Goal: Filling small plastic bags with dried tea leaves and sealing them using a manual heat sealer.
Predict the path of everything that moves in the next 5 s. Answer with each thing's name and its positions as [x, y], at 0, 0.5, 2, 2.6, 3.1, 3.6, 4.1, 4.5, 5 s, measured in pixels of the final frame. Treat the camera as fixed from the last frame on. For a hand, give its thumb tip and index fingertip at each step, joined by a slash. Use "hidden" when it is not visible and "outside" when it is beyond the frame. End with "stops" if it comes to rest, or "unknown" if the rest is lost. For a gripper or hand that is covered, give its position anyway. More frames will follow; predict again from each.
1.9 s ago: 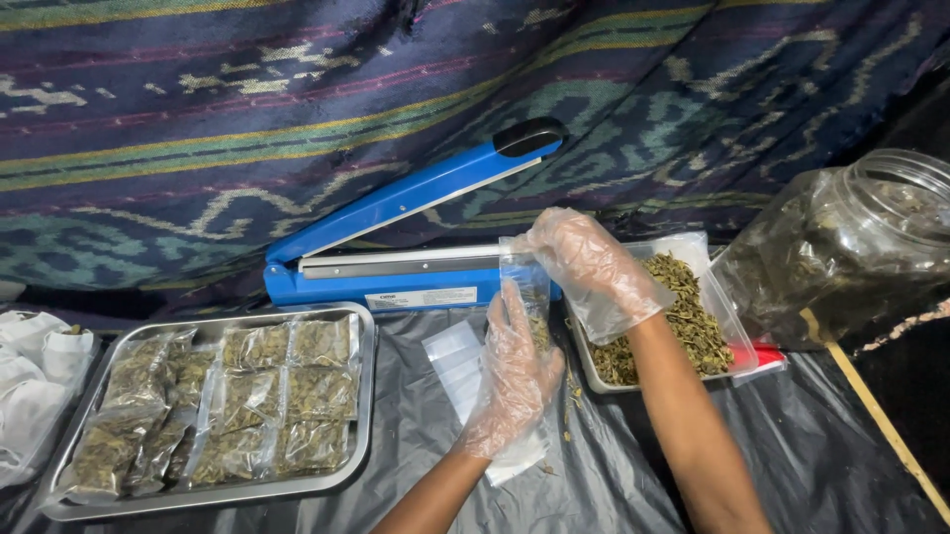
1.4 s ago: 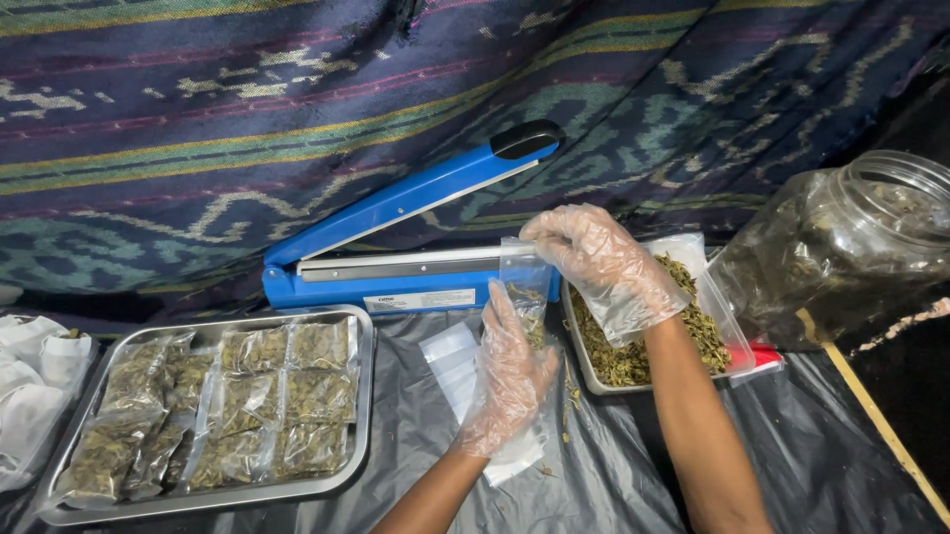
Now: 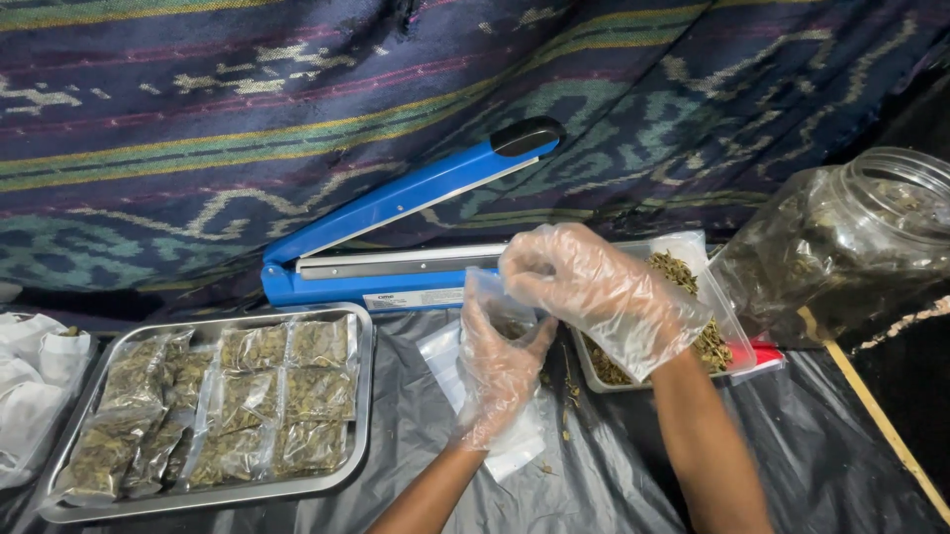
small clear plastic bag partly filled with tea leaves: [502, 310] [529, 312] [542, 314] [534, 312] [531, 304] [518, 306] [518, 307] [529, 306] [554, 318]
left hand: [556, 319]/[466, 273] [559, 328]/[506, 270] [544, 317]/[512, 272] [541, 324]/[507, 274] [533, 317]/[508, 280] [552, 314]/[501, 283] [545, 322]/[506, 290] [547, 321]/[510, 287] [578, 342]/[541, 286]
right hand: [511, 285]/[500, 288] [533, 260]/[508, 251] [541, 282]/[535, 285] [532, 286]/[523, 285] [551, 304]/[566, 321] [534, 312]/[571, 326] [534, 317]/[530, 329] [568, 270]/[558, 263] [610, 273]/[603, 265]

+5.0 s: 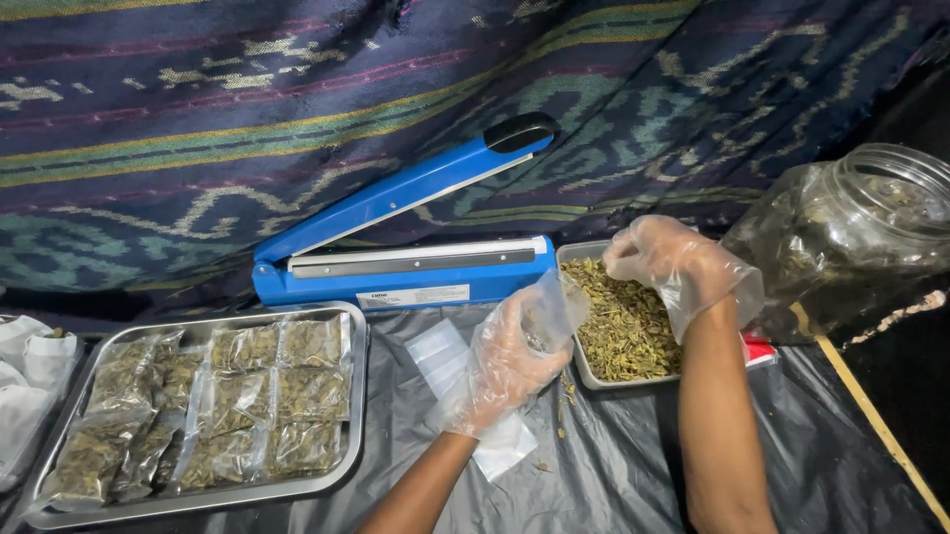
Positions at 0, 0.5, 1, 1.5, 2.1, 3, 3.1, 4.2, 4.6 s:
small clear plastic bag partly filled with tea leaves: [549, 314] [583, 340] [566, 332] [557, 327] stops
left hand: [574, 338]/[537, 282] [580, 372]/[556, 286] [564, 373]/[544, 299] [562, 363]/[538, 312] [562, 356]/[537, 302] [558, 352]/[537, 296] [559, 352]/[537, 297] [557, 345]/[544, 303] [557, 345]/[546, 304]
right hand: [605, 269]/[599, 262] [605, 284]/[605, 287] [609, 277]/[603, 281] [616, 278]/[608, 274] [591, 282]/[610, 306] [578, 300]/[591, 311] [584, 297]/[590, 304] [583, 302]/[574, 288] [580, 312]/[578, 310]

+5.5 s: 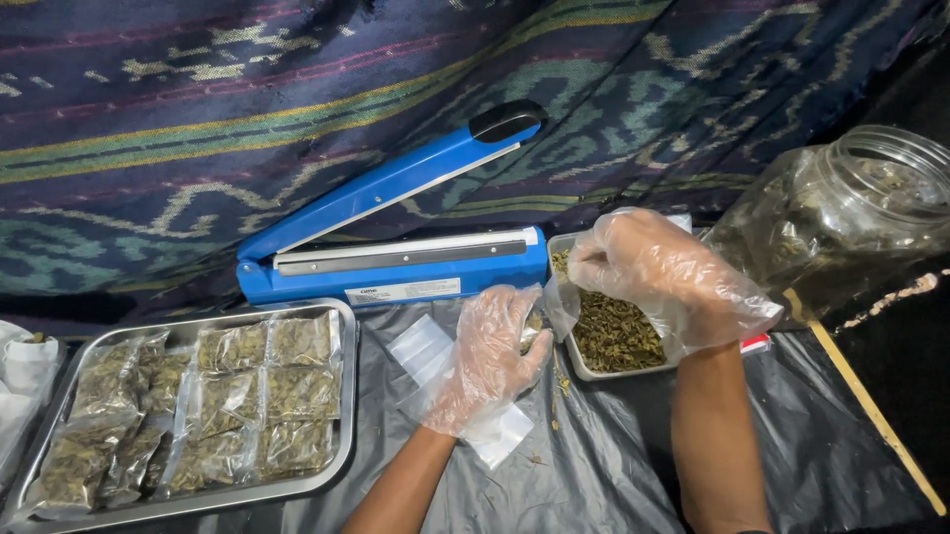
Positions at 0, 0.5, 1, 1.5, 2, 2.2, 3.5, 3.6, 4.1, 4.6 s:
left hand: [544, 335]/[537, 293] [543, 337]/[538, 294] [545, 337]/[538, 295] [546, 343]/[536, 291] [540, 342]/[523, 281] [539, 348]/[516, 274] [549, 359]/[530, 294] [549, 360]/[529, 293] [544, 330]/[536, 284] [536, 329]/[531, 288]
right hand: [576, 300]/[572, 292] [584, 290]/[574, 283] [575, 299]/[570, 292] [562, 296]/[559, 292] [552, 300]/[553, 289] [559, 299]/[557, 288] [592, 270]/[605, 265] [595, 267]/[605, 265] [600, 254]/[613, 277] [577, 274]/[594, 293]

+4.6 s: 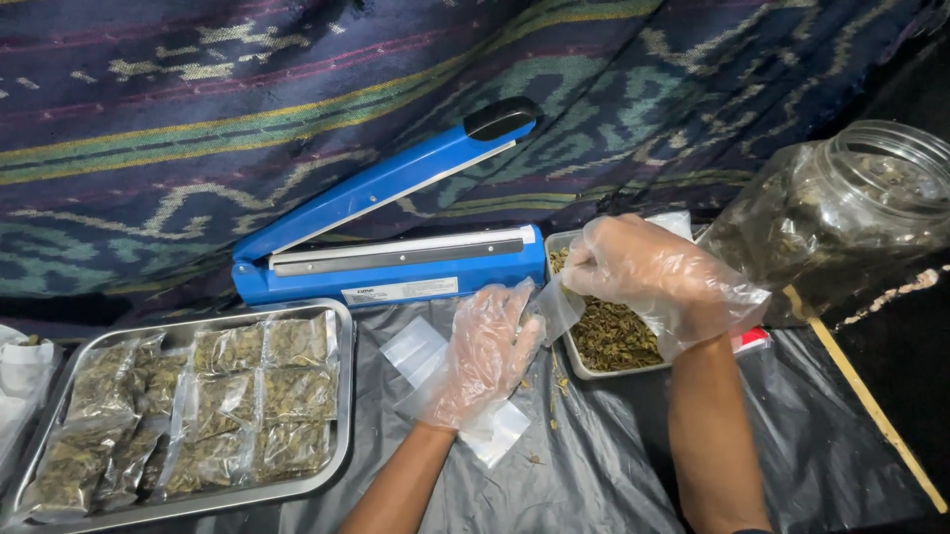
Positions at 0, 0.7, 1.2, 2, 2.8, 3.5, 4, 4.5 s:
small clear plastic bag partly filled with tea leaves: [545, 314] [545, 312] [541, 312] [531, 301] [533, 299] [533, 298] [521, 303] [521, 303]
left hand: [534, 327]/[529, 287] [532, 320]/[521, 293] [526, 321]/[516, 311] [530, 337]/[516, 301] [528, 324]/[523, 296] [543, 329]/[527, 295] [556, 357]/[546, 369] [602, 435]/[585, 444]
right hand: [575, 273]/[592, 292] [584, 260]/[578, 251] [581, 262]/[577, 255] [597, 258]/[578, 254] [569, 264]/[555, 258] [587, 273]/[586, 265] [596, 246]/[594, 240] [614, 250]/[612, 262]

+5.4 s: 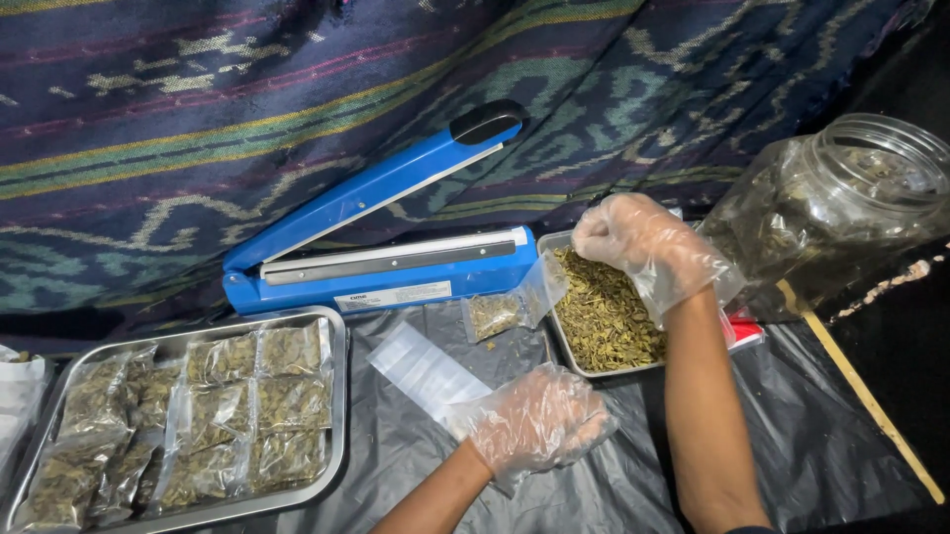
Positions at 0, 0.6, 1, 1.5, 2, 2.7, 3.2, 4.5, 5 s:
right hand: [599, 246]/[611, 250] [558, 258]/[574, 277] [562, 261]/[569, 281] [573, 250]/[582, 262] [580, 274]/[578, 277] [590, 266]/[591, 267] [573, 275]/[571, 283] [551, 256]/[589, 273] [556, 259]/[574, 277]

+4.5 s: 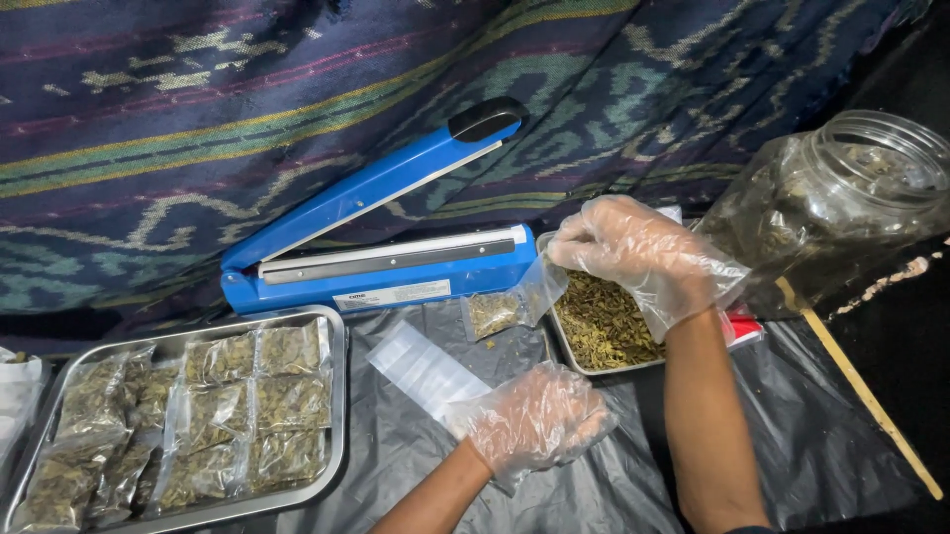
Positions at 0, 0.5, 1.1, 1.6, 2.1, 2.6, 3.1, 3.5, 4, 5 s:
right hand: [552, 252]/[589, 270] [556, 256]/[575, 273] [578, 248]/[598, 254] [583, 274]/[579, 265] [589, 277]/[580, 283] [573, 272]/[566, 261] [583, 266]/[574, 282] [581, 266]/[579, 272] [587, 274]/[585, 270] [582, 275]/[579, 268]

